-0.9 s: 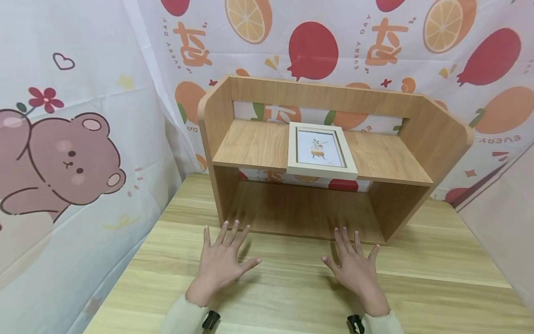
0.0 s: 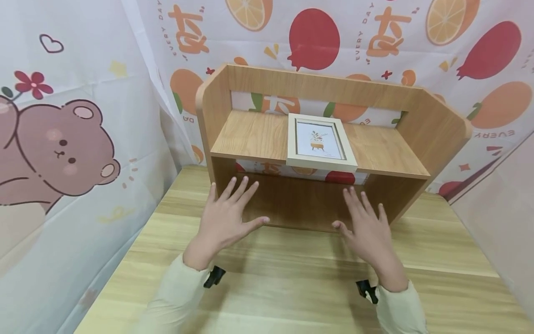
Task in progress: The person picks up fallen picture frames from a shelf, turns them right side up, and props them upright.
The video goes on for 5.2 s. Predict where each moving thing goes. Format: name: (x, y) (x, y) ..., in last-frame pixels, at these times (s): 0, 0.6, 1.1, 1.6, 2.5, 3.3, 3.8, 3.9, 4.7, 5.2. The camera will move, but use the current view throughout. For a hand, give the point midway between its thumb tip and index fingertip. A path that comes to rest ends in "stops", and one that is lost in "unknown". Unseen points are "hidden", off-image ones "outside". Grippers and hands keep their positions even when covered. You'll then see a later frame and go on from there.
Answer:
cream wooden picture frame with plant print: (320, 142) (320, 142) (320, 142) (320, 142) (319, 142) (320, 142) (321, 137) (321, 136) (323, 125) (323, 119)
left hand: (248, 203) (255, 177) (276, 151) (284, 139) (284, 143) (280, 146) (282, 145) (281, 144) (282, 137) (282, 132)
right hand: (324, 205) (342, 175) (342, 148) (340, 136) (331, 145) (333, 150) (334, 148) (334, 147) (336, 140) (336, 137)

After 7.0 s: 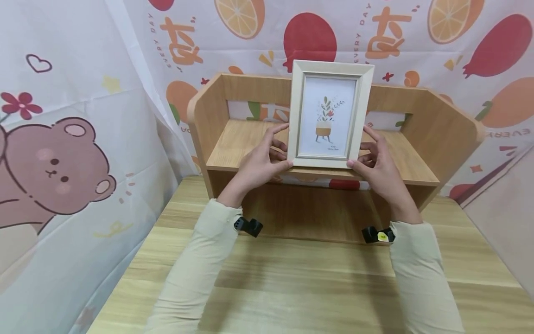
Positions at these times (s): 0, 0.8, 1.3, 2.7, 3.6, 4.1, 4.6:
cream wooden picture frame with plant print: (327, 117) (329, 117) (330, 116) (334, 118) (337, 116) (338, 115) (341, 115)
left hand: (277, 143) (277, 144) (278, 148) (277, 149) (283, 151) (285, 151) (289, 153)

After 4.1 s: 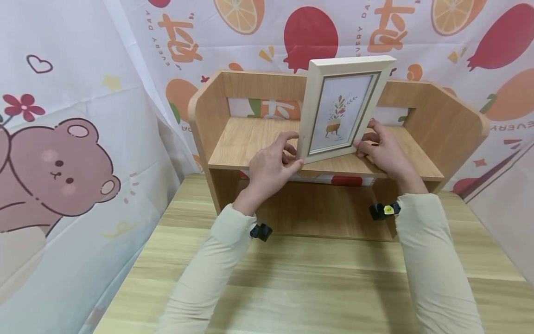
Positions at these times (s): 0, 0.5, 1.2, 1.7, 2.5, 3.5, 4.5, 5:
left hand: (287, 149) (291, 151) (293, 151) (293, 151) (293, 151) (293, 151) (294, 149) (303, 150)
right hand: (344, 131) (345, 130) (344, 130) (345, 128) (355, 123) (315, 80) (310, 77) (318, 76)

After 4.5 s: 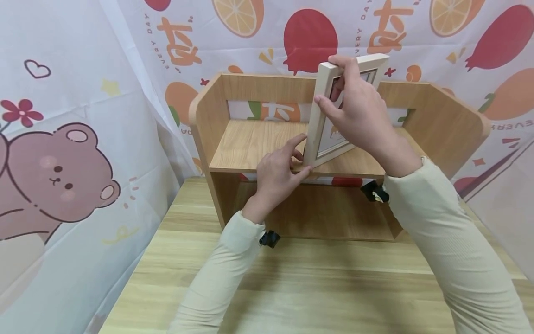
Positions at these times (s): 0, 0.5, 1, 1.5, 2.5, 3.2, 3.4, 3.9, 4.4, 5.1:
cream wooden picture frame with plant print: (340, 110) (343, 111) (344, 111) (346, 111) (358, 108) (362, 108) (362, 109) (360, 109) (354, 109) (337, 110)
left hand: (296, 151) (305, 152) (311, 154) (317, 154) (335, 153) (339, 152) (337, 150) (333, 149) (316, 145) (294, 145)
right hand: (311, 78) (320, 78) (321, 80) (329, 77) (349, 80) (355, 82) (355, 81) (353, 80) (344, 82) (317, 84)

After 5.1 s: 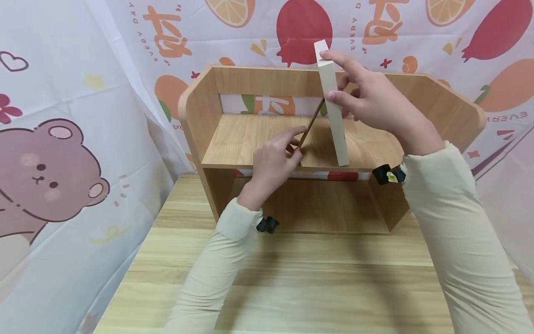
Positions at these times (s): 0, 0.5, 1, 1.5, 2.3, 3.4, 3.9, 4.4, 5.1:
cream wooden picture frame with plant print: (332, 103) (331, 103) (329, 106) (327, 106) (324, 105) stops
left hand: (288, 140) (289, 137) (285, 133) (282, 130) (277, 124) (274, 123) (276, 123) (288, 140) (286, 141)
right hand: (311, 75) (309, 75) (300, 74) (295, 72) (286, 67) (274, 65) (274, 64) (273, 65) (278, 61)

